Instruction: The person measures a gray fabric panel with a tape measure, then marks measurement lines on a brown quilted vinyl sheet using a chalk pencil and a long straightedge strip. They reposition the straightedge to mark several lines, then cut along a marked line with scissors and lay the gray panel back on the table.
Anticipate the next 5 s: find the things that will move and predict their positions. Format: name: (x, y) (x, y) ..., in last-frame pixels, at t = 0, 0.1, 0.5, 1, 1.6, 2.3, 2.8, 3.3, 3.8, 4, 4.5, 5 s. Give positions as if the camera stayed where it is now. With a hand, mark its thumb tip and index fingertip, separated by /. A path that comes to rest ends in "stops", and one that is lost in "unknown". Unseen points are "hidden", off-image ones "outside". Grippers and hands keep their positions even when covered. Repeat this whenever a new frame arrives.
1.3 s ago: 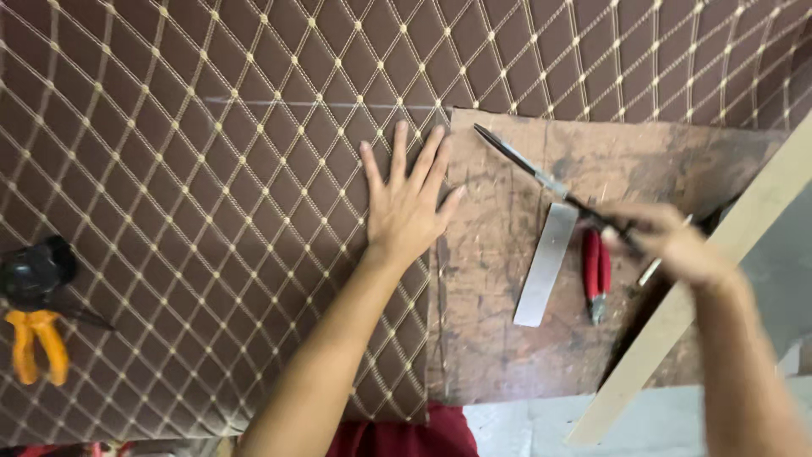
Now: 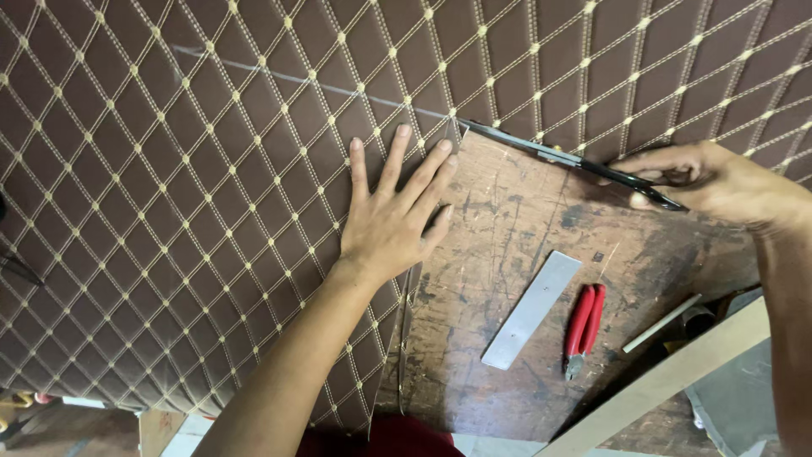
black-handled scissors: (581, 164) (590, 169) (654, 269) (499, 301) (486, 283) stops
black tape measure: outside outside outside outside outside outside (16, 168) (244, 356) (400, 329) (516, 373) outside outside
thin vinyl offcut strip: (405, 333) (405, 333) (295, 388) (211, 430) hidden hidden hidden hidden hidden hidden hidden hidden
left hand: (448, 207)/(453, 157) (446, 207)/(452, 161) (511, 320)/(513, 321) outside/(165, 456) (183, 400)/(165, 373) (86, 276)/(80, 256) (71, 182)/(0, 123) (266, 371)/(290, 306) (415, 344)/(423, 285) (510, 387)/(541, 320) (388, 300)/(388, 270) (365, 349)/(362, 313)
right hand: (642, 200)/(618, 179) (649, 208)/(624, 186) (669, 335)/(660, 307) (492, 322)/(491, 317) (412, 332)/(436, 301) (327, 348)/(347, 328) (259, 333)/(279, 302) (274, 344)/(276, 334) (492, 337)/(501, 323) (533, 355)/(523, 322) outside (694, 356)/(714, 370)

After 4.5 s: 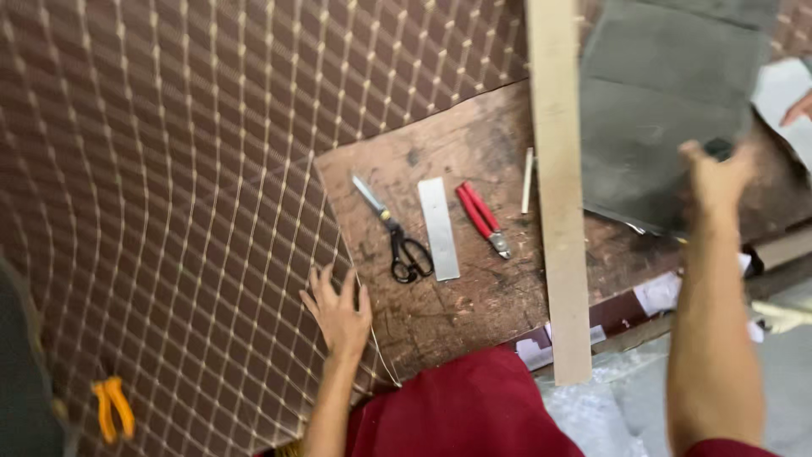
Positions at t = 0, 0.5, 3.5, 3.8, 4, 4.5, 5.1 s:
black tape measure: (718, 150) (680, 128) hidden hidden hidden hidden hidden
gray fabric panel with chalk marks: (666, 108) (666, 108) hidden hidden (286, 294) (306, 291) (291, 289)
left hand: (367, 288)/(355, 268) (379, 337)/(362, 312) (294, 450)/(278, 424) (246, 315)/(248, 289) (188, 310)/(177, 283) (235, 297)/(222, 274) (230, 305)/(224, 288)
right hand: (677, 138)/(734, 112) (582, 189)/(604, 187) unknown

